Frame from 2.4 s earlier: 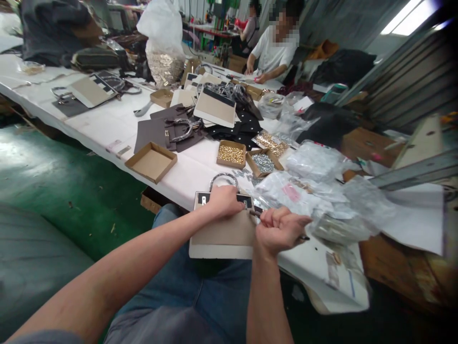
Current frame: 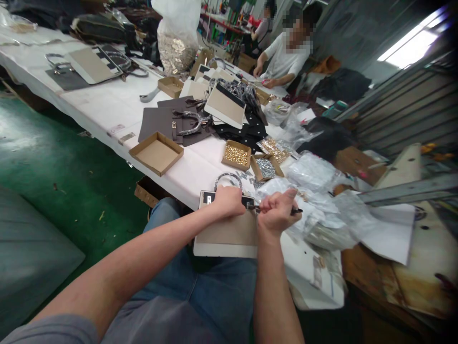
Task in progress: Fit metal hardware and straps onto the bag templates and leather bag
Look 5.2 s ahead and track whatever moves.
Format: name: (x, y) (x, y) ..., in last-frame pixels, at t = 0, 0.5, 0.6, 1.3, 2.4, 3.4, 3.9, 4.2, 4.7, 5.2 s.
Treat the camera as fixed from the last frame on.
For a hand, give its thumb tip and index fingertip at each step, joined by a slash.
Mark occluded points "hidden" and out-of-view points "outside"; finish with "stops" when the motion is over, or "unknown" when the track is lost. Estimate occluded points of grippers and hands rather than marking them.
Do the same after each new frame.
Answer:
beige bag panel with black strip and handle: (227, 226) (225, 225) (225, 226) (227, 225) (224, 227) (235, 224) (232, 224) (234, 219) (235, 214) (233, 212)
black hand tool: (278, 209) (271, 204) (269, 200) (276, 201) (323, 235) (312, 243) stops
left hand: (243, 206)/(238, 199) (243, 205)/(237, 199) (242, 205)/(237, 199) (243, 206)/(239, 198) (250, 209)/(243, 201) (237, 194)/(233, 179) (219, 204)/(212, 200) (224, 193)/(217, 192) (220, 188)/(222, 179) (179, 193)/(179, 188)
right hand: (293, 189)/(277, 211) (278, 179)/(263, 201) (274, 176)/(259, 197) (284, 178)/(272, 200) (323, 230)/(332, 229) (297, 222)/(299, 215) (252, 203)/(257, 190) (255, 200)/(258, 186) (257, 195)/(261, 187) (257, 197)/(264, 186)

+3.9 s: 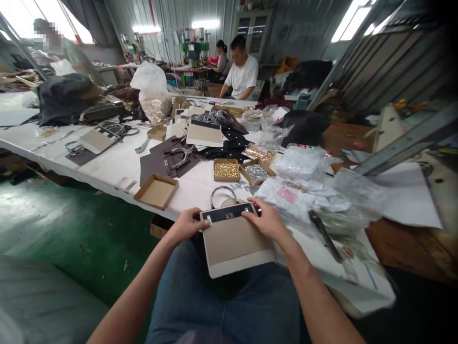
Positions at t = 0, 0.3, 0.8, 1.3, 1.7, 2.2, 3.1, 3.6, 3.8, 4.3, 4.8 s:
beige bag panel with black strip and handle: (235, 237) (236, 232) (236, 226) (235, 225) (233, 225) (230, 227) (230, 217) stops
long beige tape strip: hidden hidden hidden hidden hidden (201, 265) (201, 265) (243, 282) (279, 310) (286, 319) (263, 302)
left hand: (212, 222)/(207, 220) (213, 211)/(208, 211) (211, 207)/(211, 199) (174, 222)/(174, 218) (166, 247)/(165, 244) (194, 256)/(199, 250) (196, 230)/(201, 228) (215, 277)/(216, 281) (237, 299)/(236, 288) (255, 325)/(254, 320) (212, 311)/(213, 314)
right hand: (244, 211)/(247, 199) (247, 208)/(247, 195) (248, 202)/(251, 194) (246, 205)/(251, 193) (256, 210)/(261, 197) (255, 259)/(263, 247) (260, 255)/(260, 254) (262, 258)/(255, 263) (301, 268)/(293, 270) (313, 270)/(304, 265) (312, 276)/(312, 279)

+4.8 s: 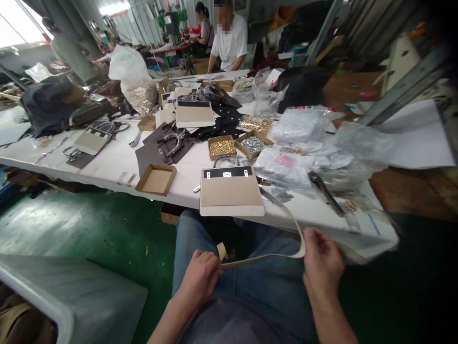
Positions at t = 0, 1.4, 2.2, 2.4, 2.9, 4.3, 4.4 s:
long beige tape strip: (261, 257) (212, 257) (201, 298) (206, 296) (191, 240) (201, 254) (201, 263)
left hand: (219, 272)/(220, 275) (128, 247)/(140, 247) (164, 240)/(174, 236) (155, 243)/(168, 234) (145, 281)/(148, 261) (181, 214)/(192, 222) (181, 211)/(191, 220)
right hand: (309, 230)/(310, 233) (243, 257)/(234, 253) (175, 254)/(174, 239) (180, 254)/(177, 249) (188, 243)/(184, 234) (221, 217)/(210, 196) (224, 213)/(215, 192)

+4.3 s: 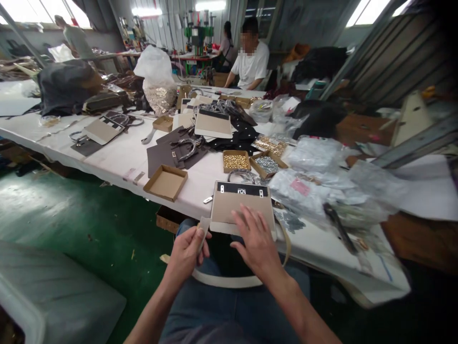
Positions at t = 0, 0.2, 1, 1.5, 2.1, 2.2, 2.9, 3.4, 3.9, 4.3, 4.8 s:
long beige tape strip: (229, 282) (231, 294) (234, 265) (232, 263) (233, 249) (233, 248) (233, 252) (233, 247) (246, 249) (228, 264) (221, 270)
left hand: (204, 228)/(210, 238) (205, 225)/(211, 236) (229, 219)/(223, 232) (234, 196)/(227, 212) (234, 187)/(228, 196) (234, 187)/(228, 196) (233, 187)/(226, 196) (237, 188)/(226, 197) (238, 174)/(235, 189) (194, 183)/(196, 196) (178, 197)/(181, 207)
right hand: (237, 237)/(232, 213) (240, 232)/(235, 209) (240, 216)/(241, 211) (243, 194)/(245, 192) (245, 187)/(247, 179) (245, 187)/(247, 180) (240, 187)/(238, 180) (238, 189)/(238, 182) (239, 191)/(237, 185) (240, 191)/(236, 183) (242, 190)/(237, 182)

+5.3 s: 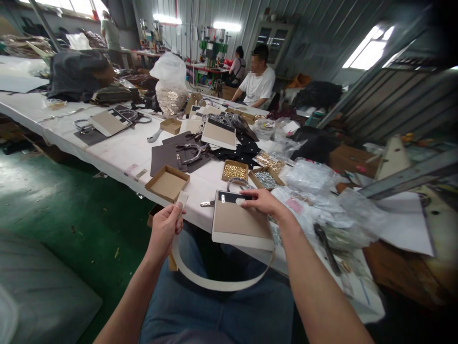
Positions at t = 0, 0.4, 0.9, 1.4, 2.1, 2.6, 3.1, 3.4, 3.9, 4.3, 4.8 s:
long beige tape strip: (218, 286) (215, 285) (221, 280) (221, 285) (230, 313) (231, 296) (230, 304) (229, 311) stops
left hand: (183, 203)/(185, 214) (199, 213)/(198, 226) (209, 224)/(204, 238) (211, 225)/(212, 240) (221, 209)/(225, 221) (222, 211)/(224, 228) (219, 215)/(224, 232) (213, 215)/(220, 231) (213, 214)/(219, 231) (214, 215)/(220, 232) (213, 216)/(218, 235)
right hand: (242, 202)/(239, 193) (238, 199)/(240, 194) (230, 212)/(223, 206) (221, 215)/(221, 216) (223, 193)/(223, 197) (222, 194)/(222, 198) (221, 194)/(222, 197) (218, 194)/(219, 197) (218, 194)/(218, 194) (215, 195)/(214, 192) (215, 197)/(214, 195)

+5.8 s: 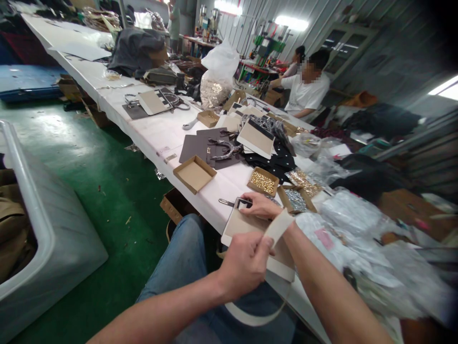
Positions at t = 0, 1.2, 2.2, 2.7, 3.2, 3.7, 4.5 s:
long beige tape strip: (250, 320) outside (276, 340) outside outside (272, 336) (268, 328)
left hand: (266, 236)/(268, 254) (266, 259)/(267, 275) (297, 261)/(294, 278) (297, 246)/(302, 256) (292, 243)/(297, 254) (294, 243)/(296, 254) (294, 245)/(295, 257)
right hand: (243, 211)/(239, 206) (278, 259)/(276, 249) (308, 254)/(304, 255) (301, 230)/(301, 235) (298, 228)/(299, 232) (296, 226)/(298, 224) (287, 225)/(284, 220)

